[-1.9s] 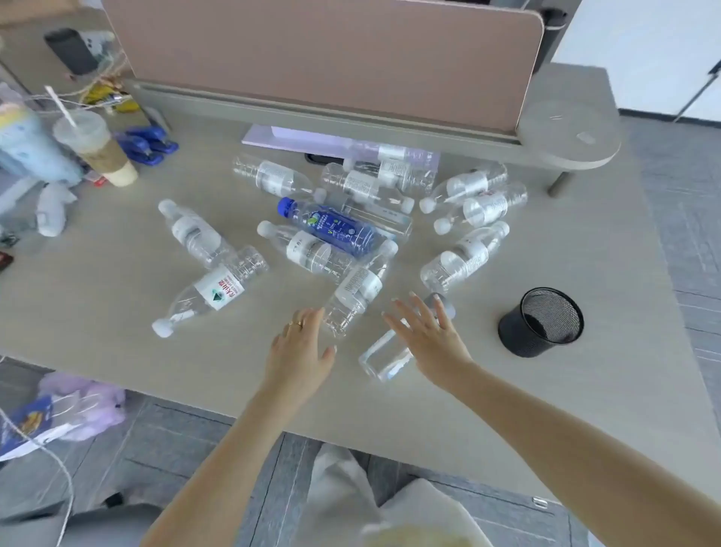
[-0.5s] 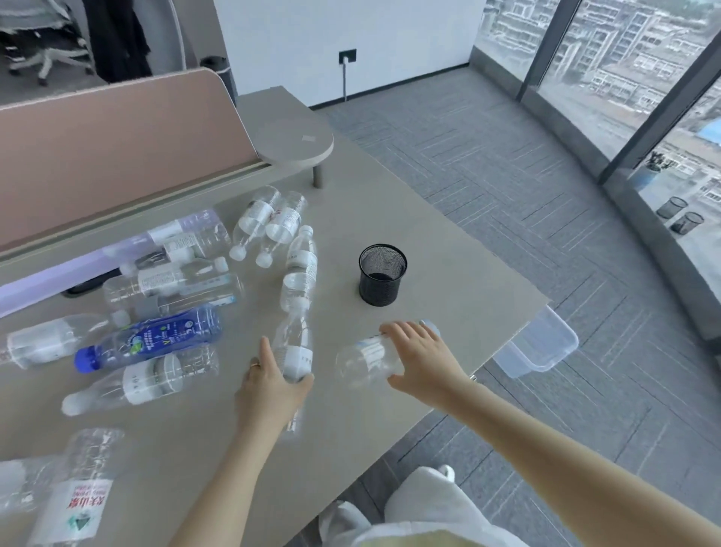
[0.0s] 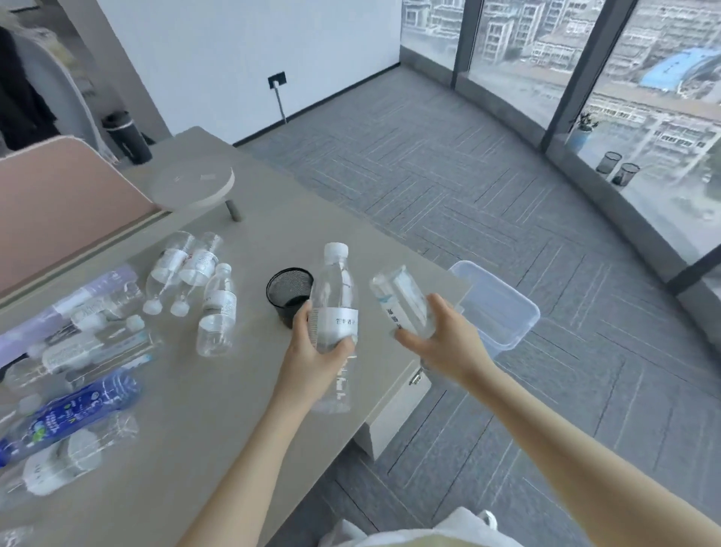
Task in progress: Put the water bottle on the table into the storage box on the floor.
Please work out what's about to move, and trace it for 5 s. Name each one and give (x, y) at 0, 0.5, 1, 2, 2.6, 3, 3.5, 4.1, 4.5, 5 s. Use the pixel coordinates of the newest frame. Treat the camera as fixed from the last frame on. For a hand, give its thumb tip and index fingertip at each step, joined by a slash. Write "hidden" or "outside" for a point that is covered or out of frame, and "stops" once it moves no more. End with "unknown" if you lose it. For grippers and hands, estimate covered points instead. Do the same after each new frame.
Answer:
clear water bottle with white cap and white label: (333, 326) (488, 309) (482, 277) (457, 303) (461, 308) (463, 312) (463, 312) (463, 312) hidden hidden
clear cylindrical bottle with gray cap: (410, 314) (555, 326) (541, 328) (514, 321) (476, 316) stops
left hand: (349, 337)/(322, 300) (544, 292)/(519, 290) (530, 237)/(503, 239) (491, 256)/(476, 258) (492, 257)/(473, 263) (487, 261)/(469, 261) (491, 236)/(481, 235) (461, 194)/(453, 188) (417, 277)/(398, 274) (425, 529)/(393, 518)
right hand: (394, 329)/(424, 321) (590, 274)/(582, 296) (551, 268)/(569, 276) (522, 268)/(531, 272) (525, 276)/(533, 277) (525, 268)/(527, 270) (527, 232)/(523, 234) (482, 181)/(471, 182) (443, 218)/(429, 219) (430, 369)/(410, 366)

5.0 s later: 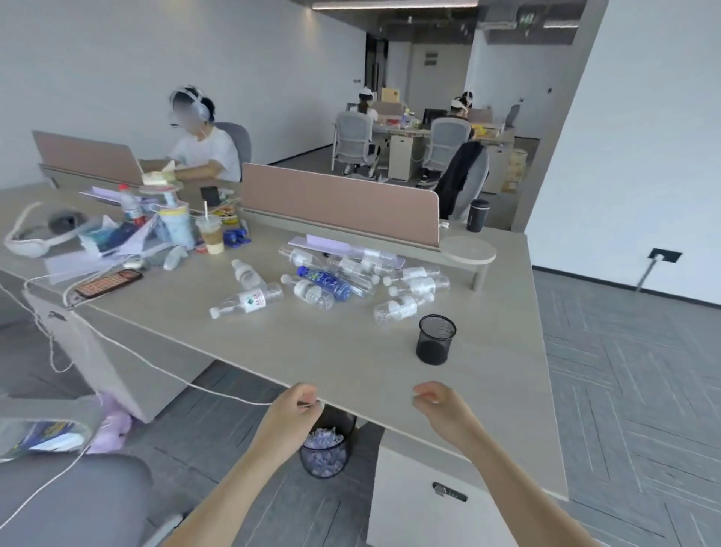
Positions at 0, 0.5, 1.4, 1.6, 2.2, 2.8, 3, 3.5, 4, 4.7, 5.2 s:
clear water bottle with red and white label: (248, 301) (248, 301) (248, 301) (248, 301) (245, 300) (273, 310) (279, 319) (340, 406) outside outside outside
clear water bottle with red and white label: (308, 291) (308, 291) (308, 291) (308, 291) (309, 310) (326, 326) (338, 337) (420, 453) outside outside outside
left hand: (321, 399)/(321, 388) (228, 357)/(229, 348) (241, 288)/(245, 285) (247, 288)/(252, 284) (261, 305)/(264, 282) (283, 315)/(279, 299) (305, 316)/(296, 305) (377, 391)/(371, 403) outside outside outside
right hand: (415, 400)/(411, 391) (323, 347)/(324, 342) (304, 291)/(309, 286) (299, 290)/(307, 277) (298, 315)/(316, 302) (313, 330)/(338, 317) (323, 342)/(353, 331) (395, 465)/(442, 463) outside outside outside

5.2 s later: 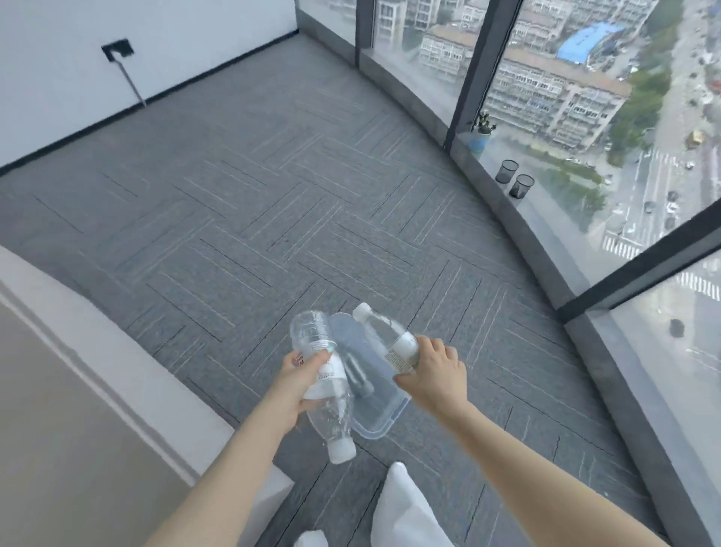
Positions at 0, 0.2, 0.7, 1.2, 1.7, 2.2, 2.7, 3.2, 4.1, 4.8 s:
clear water bottle with red and white label: (322, 383) (333, 353) (341, 368) (348, 382) (365, 385) (362, 387) (362, 387) hidden hidden hidden
clear water bottle with red and white label: (394, 344) (396, 329) (383, 359) (380, 382) stops
left hand: (329, 352)/(311, 350) (337, 329)/(316, 334) (340, 358)/(321, 359) (351, 377)/(332, 374) (373, 383)/(348, 378) (354, 373)/(334, 365) (327, 325)/(306, 310) (103, 375)/(52, 348) unknown
right hand: (399, 370)/(415, 337) (398, 347)/(411, 320) (375, 367)/(385, 358) (375, 378)/(388, 361) (381, 373)/(389, 354) (386, 375)/(393, 359) (344, 307)/(339, 296) (131, 284)/(115, 272) outside outside

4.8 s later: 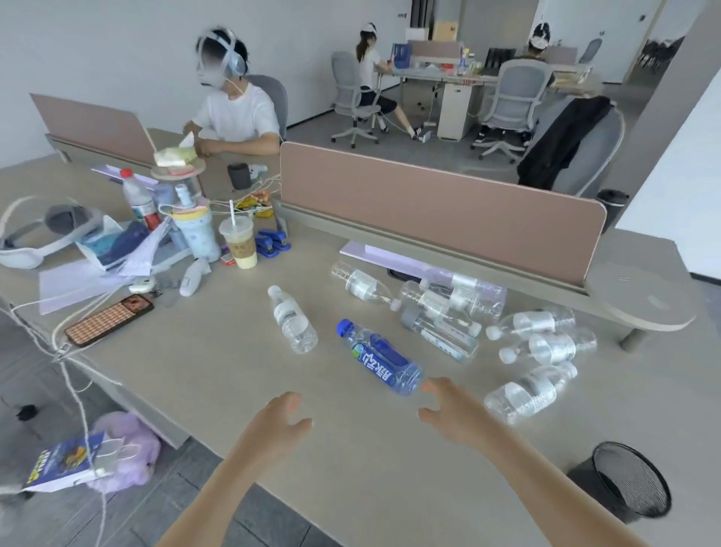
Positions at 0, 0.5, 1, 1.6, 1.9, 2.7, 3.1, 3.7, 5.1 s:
clear water bottle with red and white label: (292, 319) (292, 319) (290, 319) (295, 327) (342, 332) outside outside outside outside
blue-labeled bottle with blue cap: (380, 358) (380, 358) (386, 368) (402, 396) (413, 435) outside outside hidden outside
left hand: (309, 415)/(302, 392) (286, 324)/(293, 305) (285, 324)/(308, 285) (287, 333)/(312, 314) (342, 341)/(349, 321) outside unknown
right hand: (419, 406)/(421, 381) (360, 358)/(380, 327) (361, 365)/(384, 327) (378, 384)/(404, 351) (386, 417)/(427, 394) outside unknown

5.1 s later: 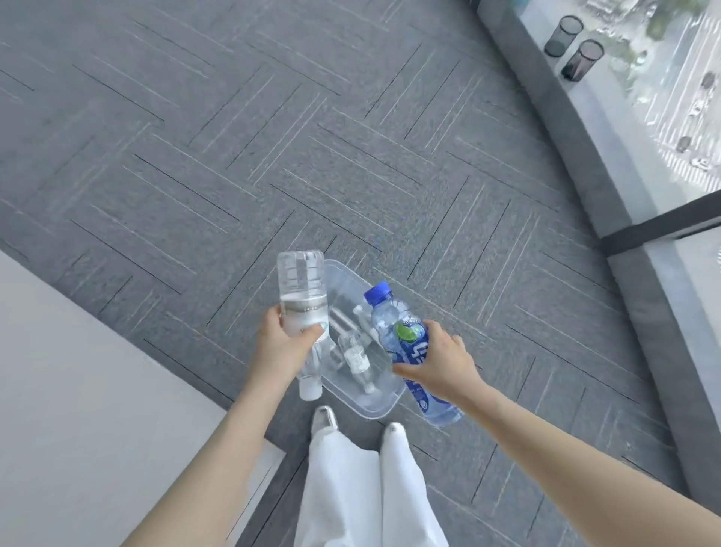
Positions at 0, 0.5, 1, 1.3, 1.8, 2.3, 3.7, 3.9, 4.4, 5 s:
clear water bottle with red and white label: (304, 319) (312, 322) (323, 319) (329, 318) stops
blue-labeled bottle with blue cap: (411, 354) (385, 352) (375, 345) stops
left hand: (320, 325)/(295, 305) (317, 309)/(303, 306) (327, 301)/(312, 300) (321, 308)/(309, 302) (298, 308)/(288, 300) (194, 323)/(188, 304) unknown
right hand: (389, 362)/(417, 325) (363, 341)/(384, 320) (373, 336)/(386, 321) (373, 340)/(382, 326) (365, 330)/(368, 317) (305, 280)/(305, 229) unknown

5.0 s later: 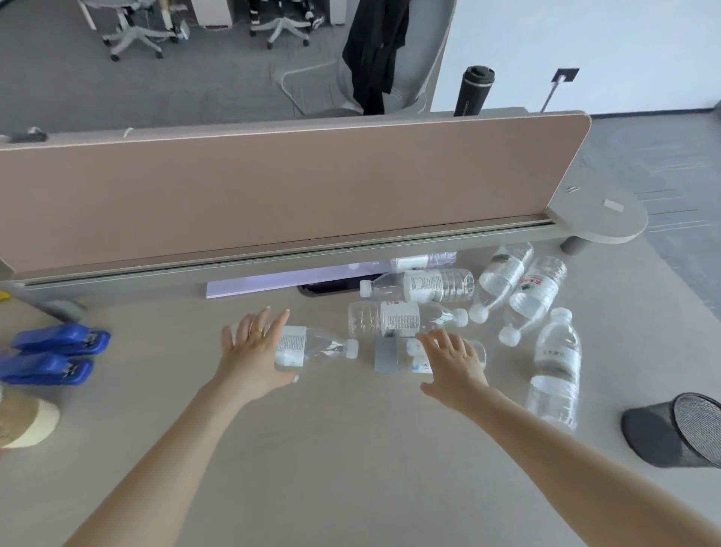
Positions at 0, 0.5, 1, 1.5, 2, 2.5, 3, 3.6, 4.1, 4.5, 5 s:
clear water bottle with white cap and white label: (293, 346) (294, 346) (294, 352) (489, 410) outside outside outside outside outside outside outside
clear cylindrical bottle with gray cap: (429, 355) (430, 369) (457, 405) (586, 493) outside outside outside outside outside outside outside
left hand: (299, 370)/(285, 305) (289, 369)/(291, 305) (296, 374)/(286, 330) (507, 466)/(491, 398) outside outside outside outside outside outside outside
right hand: (422, 379)/(417, 328) (427, 381)/(420, 345) (450, 417)/(447, 376) (580, 517)/(592, 457) outside outside outside outside outside outside outside

